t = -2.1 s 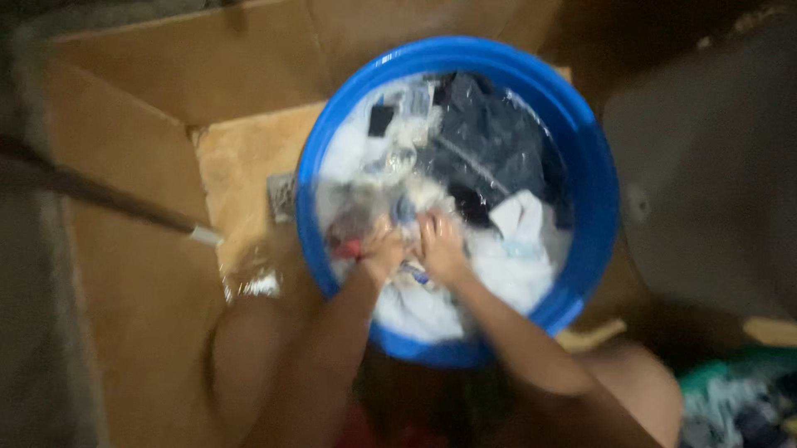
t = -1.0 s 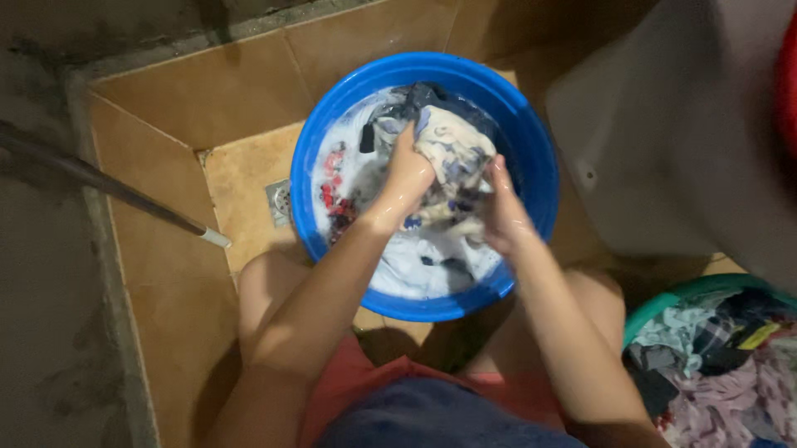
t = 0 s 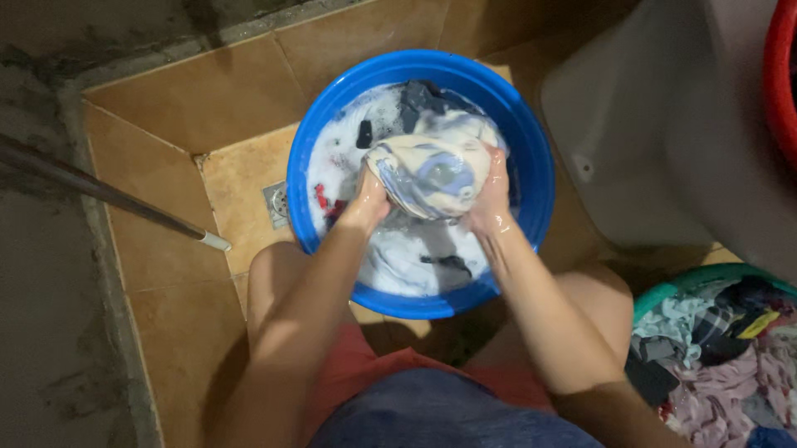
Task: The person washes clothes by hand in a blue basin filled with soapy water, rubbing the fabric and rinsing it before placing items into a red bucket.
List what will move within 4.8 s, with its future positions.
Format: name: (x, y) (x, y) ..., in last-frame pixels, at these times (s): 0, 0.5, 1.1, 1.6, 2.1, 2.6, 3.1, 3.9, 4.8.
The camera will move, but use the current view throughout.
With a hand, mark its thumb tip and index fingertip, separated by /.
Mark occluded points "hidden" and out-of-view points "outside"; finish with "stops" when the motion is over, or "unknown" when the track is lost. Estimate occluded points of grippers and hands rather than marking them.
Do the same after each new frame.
cream cloth with blue pattern: (432, 168) (449, 192) (421, 219) (415, 221) outside outside stops
white garment with black patch: (426, 259) (426, 259) (426, 259) (426, 259) (426, 259) (426, 259) (464, 227) (425, 208) (396, 176)
left hand: (393, 140)/(415, 133) (424, 165)/(441, 170) (449, 176)/(460, 174) (456, 179)/(469, 185) outside outside (373, 178)/(378, 176) (423, 245)/(413, 216) (388, 169)/(371, 139)
right hand: (490, 145)/(452, 137) (487, 159)/(451, 157) (409, 254)/(407, 221) (409, 252)/(394, 228) outside outside (461, 212)/(468, 210) (429, 234)/(446, 202) (413, 152)/(412, 122)

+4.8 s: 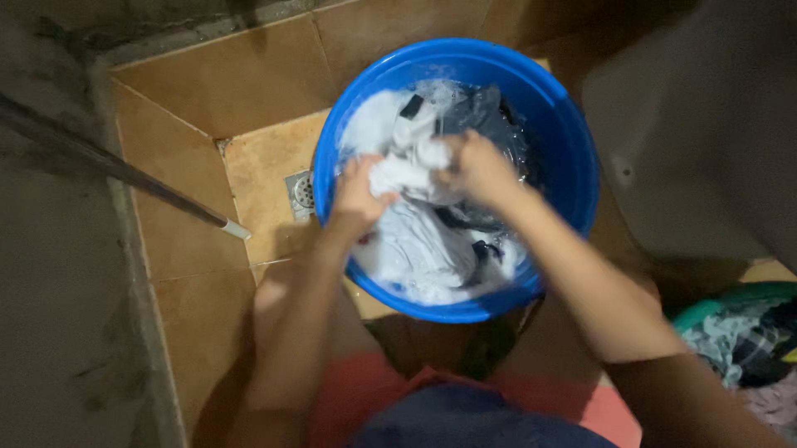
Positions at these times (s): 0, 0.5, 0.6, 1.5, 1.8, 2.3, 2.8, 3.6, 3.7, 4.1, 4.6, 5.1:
left hand: (399, 194)/(383, 157) (402, 219)/(390, 193) (401, 222)/(380, 197) (557, 220)/(428, 132) unknown
right hand: (432, 182)/(433, 146) (422, 246)/(426, 222) (418, 242)/(419, 224) unknown

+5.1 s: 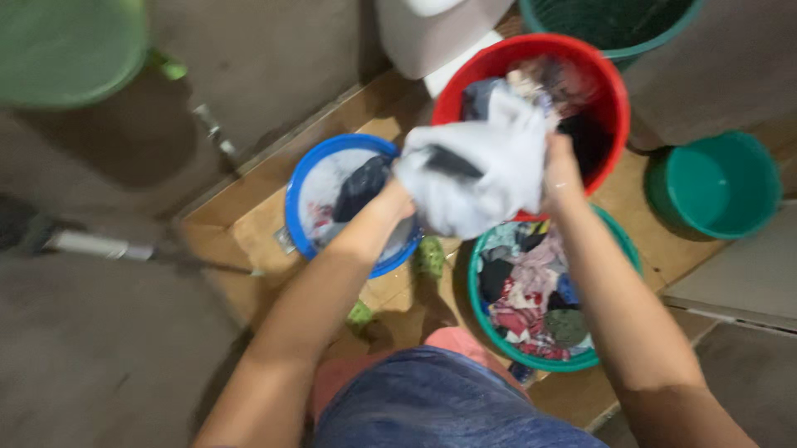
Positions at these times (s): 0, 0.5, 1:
white garment with black patch: (476, 168) (539, 134) (518, 126)
left hand: (425, 159)/(449, 151) (540, 124)/(522, 122) (479, 137)/(470, 126)
right hand: (548, 133)/(516, 131) (567, 105)/(583, 88) (538, 88)/(557, 67)

